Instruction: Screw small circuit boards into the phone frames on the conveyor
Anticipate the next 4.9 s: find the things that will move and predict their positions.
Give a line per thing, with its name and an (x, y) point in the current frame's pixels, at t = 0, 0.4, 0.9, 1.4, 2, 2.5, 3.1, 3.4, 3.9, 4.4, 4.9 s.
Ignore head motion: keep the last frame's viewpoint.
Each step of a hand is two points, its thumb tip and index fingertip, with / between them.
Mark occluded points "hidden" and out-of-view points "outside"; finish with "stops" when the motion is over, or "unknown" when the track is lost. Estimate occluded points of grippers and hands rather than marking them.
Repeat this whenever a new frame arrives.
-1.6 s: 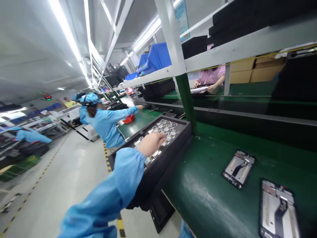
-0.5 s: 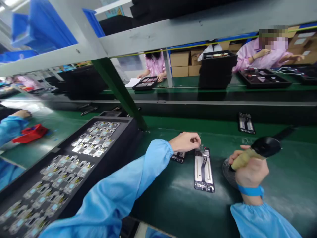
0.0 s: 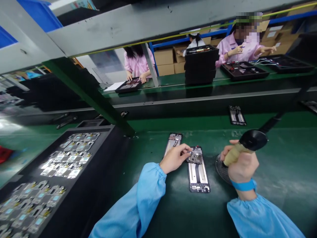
phone frame with black flex cable: (198, 171) (198, 171) (198, 171) (198, 171) (198, 171) (198, 171) (199, 170) (205, 197) stops
small circuit board: (195, 158) (195, 156) (194, 156) (196, 157) (196, 151) (197, 153) (197, 152) (203, 172) (206, 174) stops
electric screwdriver with tape-wrapped grip: (242, 147) (242, 147) (241, 146) (243, 146) (244, 146) (243, 146) (243, 145) (245, 145) (242, 153) (231, 152) (245, 144)
left hand: (189, 154)/(191, 153) (191, 147)/(193, 147) (194, 146)/(193, 148) (194, 144)/(194, 146) (192, 155)/(195, 152) (193, 156)/(198, 153) (195, 158)/(197, 154) (201, 176)/(203, 173) (205, 179)/(206, 176) stops
right hand: (247, 152)/(232, 143) (246, 151)/(232, 143) (246, 152)/(233, 143) (249, 153)/(232, 143) (250, 152)/(233, 143) (249, 152)/(233, 143) (251, 152)/(233, 144) (252, 152)/(233, 144) (252, 161)/(228, 147) (236, 161)/(219, 149) (255, 150)/(232, 141)

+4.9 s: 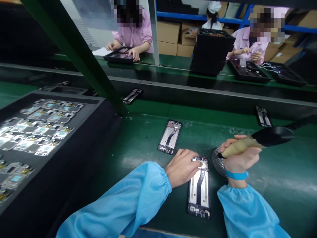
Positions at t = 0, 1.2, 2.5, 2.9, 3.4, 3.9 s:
phone frame with black flex cable: (199, 187) (199, 188) (200, 186) (199, 188) (199, 162) (200, 111)
small circuit board: (201, 165) (199, 163) (200, 162) (198, 162) (199, 145) (201, 104)
electric screwdriver with tape-wrapped grip: (252, 142) (222, 149) (235, 157) (225, 157) (259, 146) (249, 144)
left hand: (199, 168)/(200, 166) (193, 168)/(194, 165) (193, 168)/(194, 165) (193, 168)/(193, 166) (200, 187)/(203, 174) (197, 120)/(202, 116)
right hand: (264, 150)/(237, 138) (228, 158)/(209, 143) (251, 166)/(220, 147) (231, 165)/(208, 151) (273, 155)/(241, 141) (257, 151)/(234, 140)

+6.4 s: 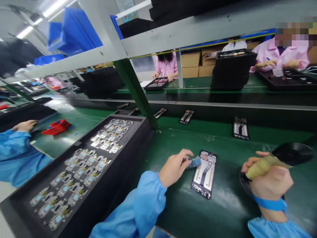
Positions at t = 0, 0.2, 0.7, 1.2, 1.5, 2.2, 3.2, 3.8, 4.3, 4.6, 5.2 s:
phone frame with black flex cable: (204, 174) (204, 174) (204, 174) (204, 174) (204, 174) (212, 189) (221, 202) (220, 202) (221, 198) (222, 199) (218, 203)
small circuit board: (195, 163) (208, 154) (210, 160) (209, 159) (210, 160) (218, 171) (226, 181) (226, 181) (225, 179) (225, 179) (225, 182)
electric screwdriver with tape-wrapped grip: hidden (274, 160) (274, 160) (275, 159) (275, 160) (273, 159) (269, 162) (294, 165) (287, 159) (286, 159) (256, 164)
left hand: (190, 160)/(193, 158) (204, 151)/(204, 150) (208, 154)/(209, 154) (206, 162)/(209, 155) (206, 161)/(210, 157) (214, 172)/(216, 169) (223, 185)/(226, 182) (222, 184)/(226, 179) (228, 181)/(222, 178) (226, 180)/(223, 177) (224, 186)/(221, 172)

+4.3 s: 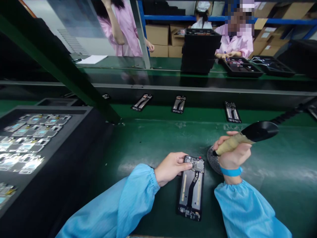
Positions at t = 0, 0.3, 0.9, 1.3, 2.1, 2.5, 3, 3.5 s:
phone frame with black flex cable: (192, 188) (193, 188) (192, 189) (192, 189) (198, 186) (198, 186) (196, 186) (197, 179)
small circuit board: (195, 165) (196, 164) (196, 165) (193, 165) (196, 162) (196, 162) (192, 161) (194, 157)
electric screwdriver with tape-wrapped grip: (243, 138) (241, 137) (222, 147) (210, 149) (242, 136) (258, 143) (212, 152) (249, 147)
left hand: (198, 167)/(193, 163) (196, 166)/(194, 161) (194, 168)/(192, 156) (195, 168)/(191, 159) (194, 168)/(194, 156) (186, 157)/(193, 154) (186, 157)/(193, 155) (199, 200)/(202, 187)
right hand: (252, 145)/(229, 135) (249, 144)/(227, 135) (232, 159)/(208, 142) (214, 160)/(198, 144) (249, 142)/(228, 134) (262, 151)/(231, 137) (218, 163)/(199, 147) (260, 159)/(226, 141)

